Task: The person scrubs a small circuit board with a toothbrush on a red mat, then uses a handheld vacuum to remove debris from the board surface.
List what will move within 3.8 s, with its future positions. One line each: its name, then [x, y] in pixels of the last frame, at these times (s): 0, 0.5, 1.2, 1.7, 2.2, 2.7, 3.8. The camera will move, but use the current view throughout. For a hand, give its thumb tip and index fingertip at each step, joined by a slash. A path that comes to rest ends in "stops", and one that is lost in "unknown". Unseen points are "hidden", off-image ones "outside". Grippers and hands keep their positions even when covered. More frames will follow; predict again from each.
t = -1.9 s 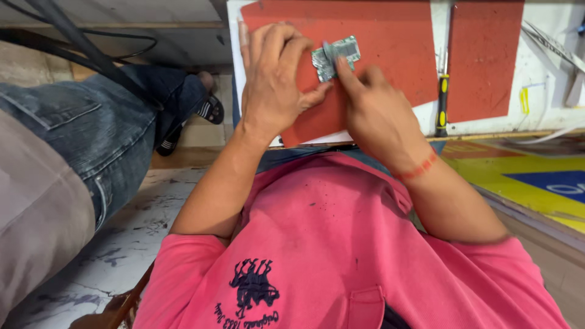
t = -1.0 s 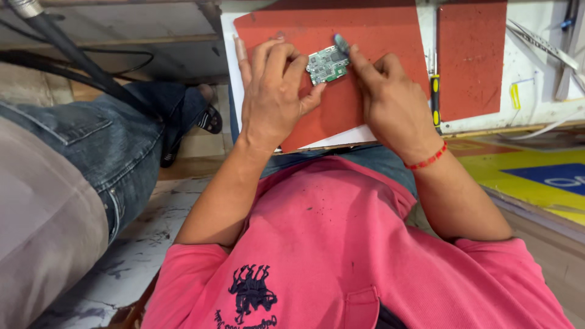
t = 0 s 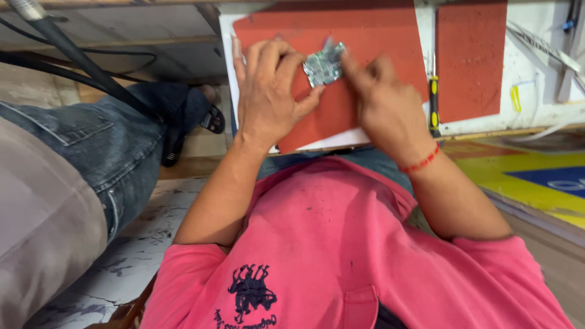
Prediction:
purple and teal toothbrush: [331, 47] [332, 49] [341, 48] [328, 47] [339, 44] [339, 45] [401, 60]
black handheld air wand with hose: [27, 8] [27, 8] [27, 8] [27, 8] [27, 8] [27, 8] outside
left hand: [318, 92]/[304, 62] [319, 94]/[305, 64] [318, 95]/[297, 64] [316, 95]/[297, 66] [317, 95]/[299, 65] [319, 95]/[301, 68] outside
right hand: [362, 96]/[340, 64] [362, 98]/[343, 67] [351, 96]/[341, 66] [350, 103]/[336, 67] [352, 94]/[339, 64] [356, 93]/[338, 64] [391, 69]/[403, 39]

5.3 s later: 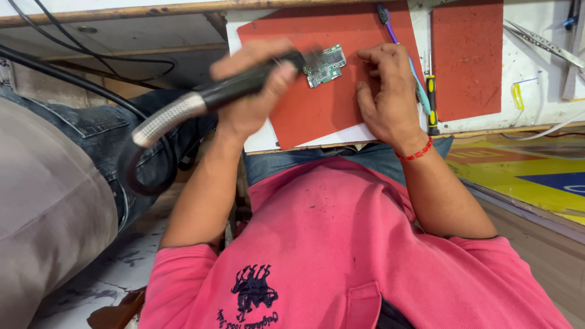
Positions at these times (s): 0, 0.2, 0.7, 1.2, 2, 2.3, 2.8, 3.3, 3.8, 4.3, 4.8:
black handheld air wand with hose: [239, 86] [239, 86] [249, 91] [231, 89] [239, 100] [238, 97] [242, 99] [238, 101] [239, 97] [229, 93] [239, 100]
left hand: [287, 66]/[281, 44] [292, 74]/[285, 53] [298, 72]/[293, 56] [278, 73]/[279, 61] [285, 84]/[283, 67] [287, 80]/[284, 64] [289, 81]/[286, 61] [282, 79]/[284, 63] [289, 84]/[288, 64] [282, 78]/[281, 62] [284, 80]/[283, 62]
right hand: [364, 84]/[362, 55] [361, 86]/[360, 56] [351, 78]/[348, 39] [342, 76]/[336, 46] [346, 76]/[338, 49] [348, 74]/[344, 48] [347, 77]/[342, 52] [347, 75]/[340, 48] stops

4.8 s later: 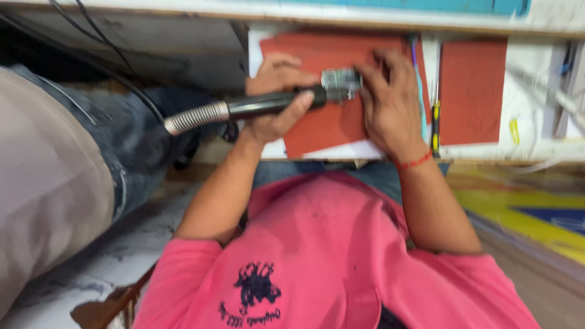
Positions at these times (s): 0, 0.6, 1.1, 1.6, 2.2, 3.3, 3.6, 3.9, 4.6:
black handheld air wand with hose: [263, 104] [256, 103] [262, 105] [252, 102] [251, 135] [247, 124] [251, 126] [251, 121] [256, 110]
left hand: [307, 89]/[307, 72] [306, 89]/[305, 71] [307, 93]/[307, 74] [301, 92]/[303, 76] [294, 120]/[288, 97] [288, 109]/[279, 85] [297, 113]/[292, 91] [297, 102]/[294, 81] [307, 108]/[305, 84]

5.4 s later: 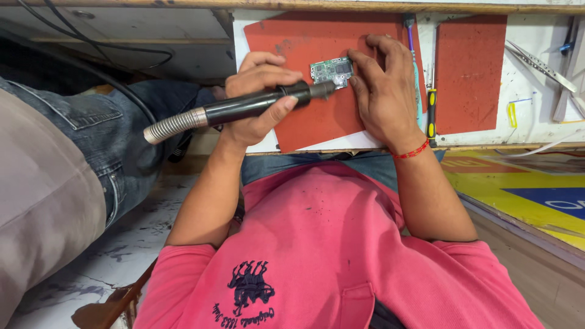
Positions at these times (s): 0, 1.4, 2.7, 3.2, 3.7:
black handheld air wand with hose: [245, 106] [243, 110] [233, 111] [274, 73] outside
left hand: [296, 99]/[293, 75] [291, 101]/[290, 79] [281, 97]/[280, 76] [232, 88]/[241, 72] outside
right hand: [352, 79]/[352, 52] [356, 83]/[354, 59] [336, 99]/[349, 50] [338, 90]/[370, 33] [363, 123]/[393, 85]

